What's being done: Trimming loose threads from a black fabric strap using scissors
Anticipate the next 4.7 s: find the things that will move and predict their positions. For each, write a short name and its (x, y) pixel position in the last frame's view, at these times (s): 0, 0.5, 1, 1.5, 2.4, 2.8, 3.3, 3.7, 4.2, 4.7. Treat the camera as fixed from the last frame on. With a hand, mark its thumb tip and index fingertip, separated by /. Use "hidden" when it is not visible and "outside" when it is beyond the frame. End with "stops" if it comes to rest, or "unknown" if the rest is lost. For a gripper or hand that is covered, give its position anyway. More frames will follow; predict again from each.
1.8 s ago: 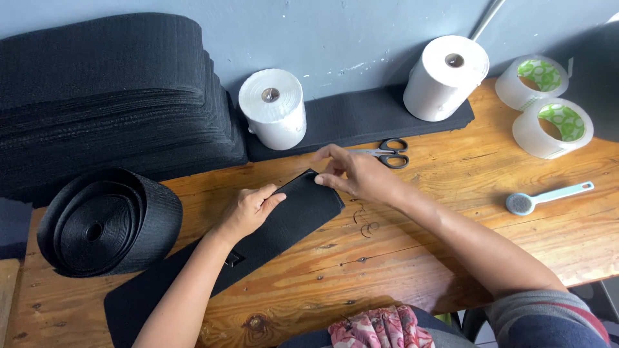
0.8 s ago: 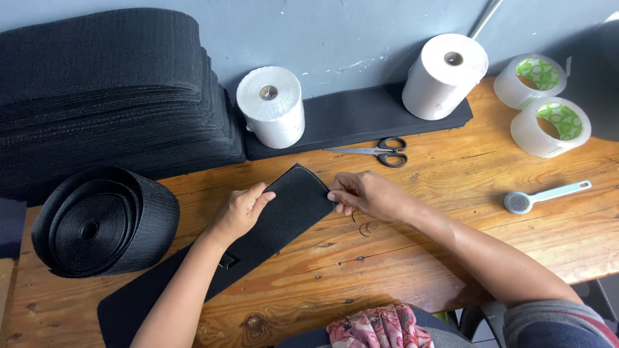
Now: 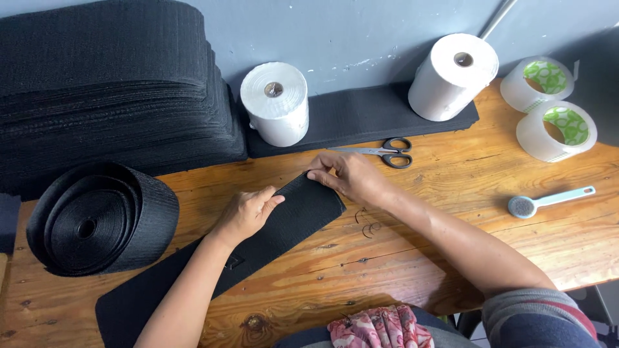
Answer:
left hand: (282, 198)/(275, 198) (280, 198)/(273, 200) (272, 194)/(268, 196) (267, 190)/(263, 197) (268, 195)/(268, 191) (275, 196)/(271, 197) (280, 200)/(276, 201) (279, 201)/(279, 201) (279, 202)/(277, 203) (281, 201)/(272, 208)
right hand: (313, 174)/(311, 177) (313, 174)/(311, 176) (326, 197)/(335, 203) (331, 198)/(337, 210) (333, 198)/(338, 202) (332, 202)/(341, 207) (324, 186)/(326, 188) (317, 185)/(320, 184) (316, 187)/(318, 184) (309, 183)/(312, 182)

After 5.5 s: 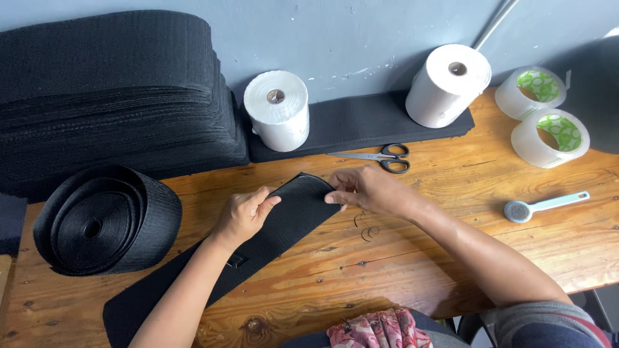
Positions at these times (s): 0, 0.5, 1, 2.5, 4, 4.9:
left hand: (274, 200)/(274, 198) (263, 192)/(256, 201) (268, 193)/(259, 200) (269, 193)/(264, 200) (266, 194)/(266, 198) (269, 193)/(260, 203)
right hand: (327, 199)/(334, 202) (338, 183)/(337, 188) (330, 191)/(336, 197) (331, 195)/(337, 201) (332, 191)/(344, 192) (329, 190)/(340, 191)

